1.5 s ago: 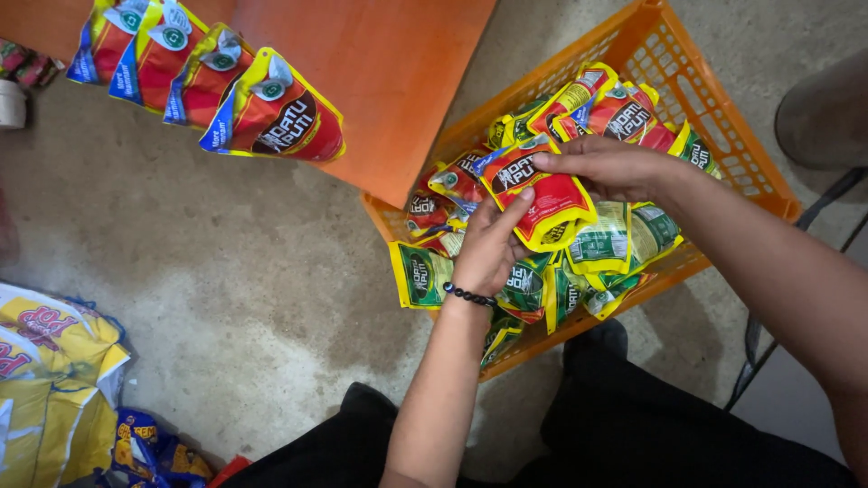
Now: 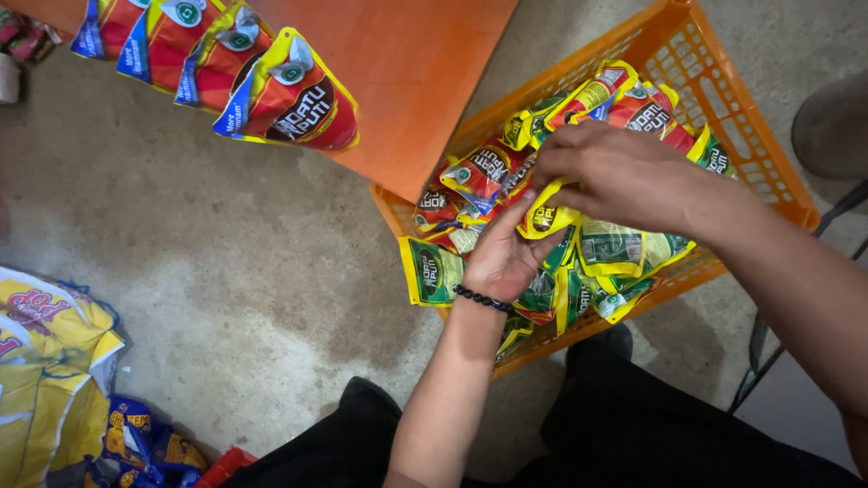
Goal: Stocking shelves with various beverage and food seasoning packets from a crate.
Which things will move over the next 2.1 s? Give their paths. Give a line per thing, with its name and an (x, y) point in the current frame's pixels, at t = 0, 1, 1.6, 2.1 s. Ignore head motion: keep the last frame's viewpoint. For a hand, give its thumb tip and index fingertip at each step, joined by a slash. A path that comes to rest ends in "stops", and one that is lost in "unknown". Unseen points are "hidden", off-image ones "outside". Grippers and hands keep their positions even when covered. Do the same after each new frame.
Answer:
left hand: (524, 196)/(543, 186) (521, 197)/(535, 184) (527, 199)/(540, 186) (540, 206)/(544, 183)
right hand: (559, 207)/(543, 179) (565, 195)/(564, 158) (562, 214)/(571, 146) (586, 222)/(574, 148)

